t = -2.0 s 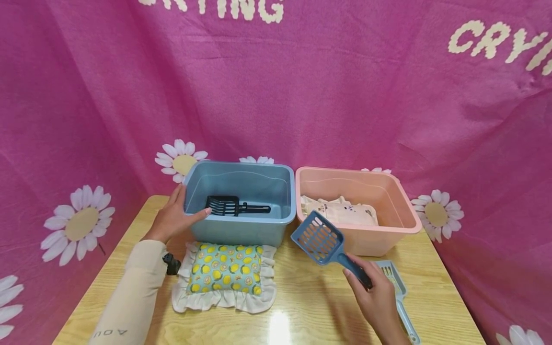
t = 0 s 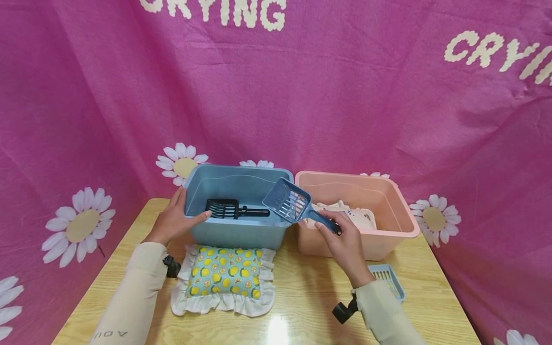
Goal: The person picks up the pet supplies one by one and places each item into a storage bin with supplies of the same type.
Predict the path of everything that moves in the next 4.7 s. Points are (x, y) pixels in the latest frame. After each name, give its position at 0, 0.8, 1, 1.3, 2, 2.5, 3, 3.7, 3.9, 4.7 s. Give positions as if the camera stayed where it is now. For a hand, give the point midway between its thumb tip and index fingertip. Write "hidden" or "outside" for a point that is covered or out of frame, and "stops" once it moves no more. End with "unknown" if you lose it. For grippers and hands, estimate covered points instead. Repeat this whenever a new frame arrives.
dark blue litter scoop: (296, 206) (280, 198) (274, 197) (267, 194) (254, 195) (243, 197) (240, 202) (237, 209) stops
right hand: (318, 216) (304, 205) (300, 204) (292, 200) (277, 198) (267, 198) (262, 199) (258, 204) stops

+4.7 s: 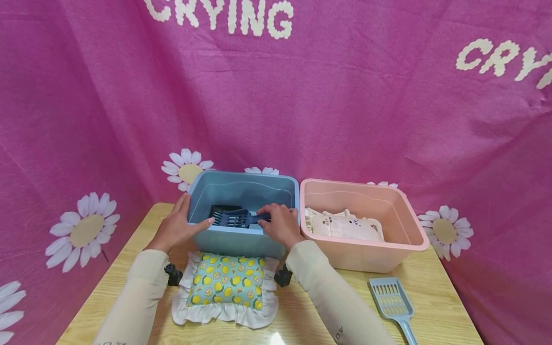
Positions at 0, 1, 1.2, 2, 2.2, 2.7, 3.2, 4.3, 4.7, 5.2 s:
right hand: (262, 216) (261, 214) (261, 214) (261, 213) (262, 212) (264, 211) (272, 211) (287, 222) (302, 231) (325, 243)

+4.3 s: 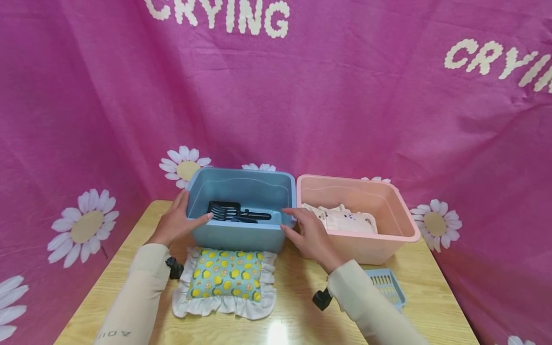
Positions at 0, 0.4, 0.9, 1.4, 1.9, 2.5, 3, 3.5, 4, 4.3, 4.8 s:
right hand: (285, 217) (299, 225) (321, 237) (340, 247) (362, 265) (379, 282) (388, 295) (395, 305) (398, 309) stops

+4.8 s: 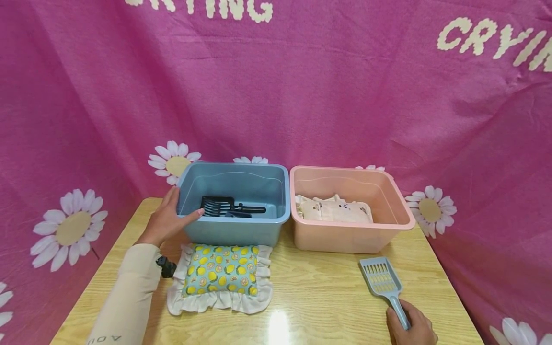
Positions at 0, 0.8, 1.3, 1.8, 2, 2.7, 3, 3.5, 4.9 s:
light blue litter scoop: (385, 286) (384, 285) (384, 285) (384, 286) (383, 285) (386, 285) (387, 285) (383, 279) (362, 277)
right hand: (394, 299) (394, 299) (393, 299) (392, 298) (392, 297) (394, 296) (395, 295) (393, 292) (378, 285)

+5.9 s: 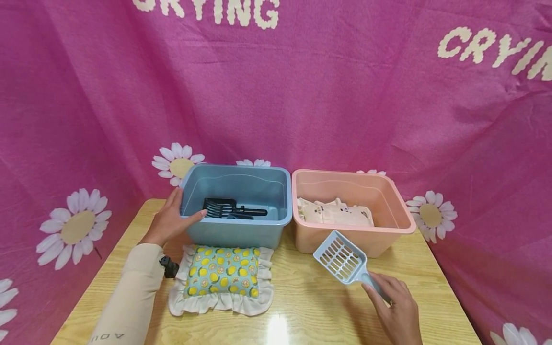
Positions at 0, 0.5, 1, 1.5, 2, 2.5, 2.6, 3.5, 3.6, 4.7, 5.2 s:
light blue litter scoop: (348, 265) (340, 255) (337, 241) (330, 226) (315, 217) (303, 207) (298, 207) (271, 190) (267, 189) (244, 190) (237, 193)
right hand: (366, 275) (360, 265) (356, 249) (350, 237) (335, 226) (321, 216) (317, 215) (292, 199) (288, 197) (266, 195) (258, 197)

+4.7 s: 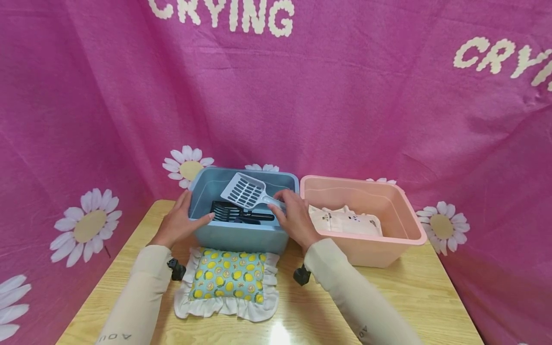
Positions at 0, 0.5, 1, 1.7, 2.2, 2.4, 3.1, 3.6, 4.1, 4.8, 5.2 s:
light blue litter scoop: (253, 195) (245, 197) (242, 204) (238, 208) (240, 212) (240, 213) (241, 215) (245, 215) (249, 219) (241, 221) (241, 221)
right hand: (275, 200) (267, 201) (263, 205) (258, 208) stops

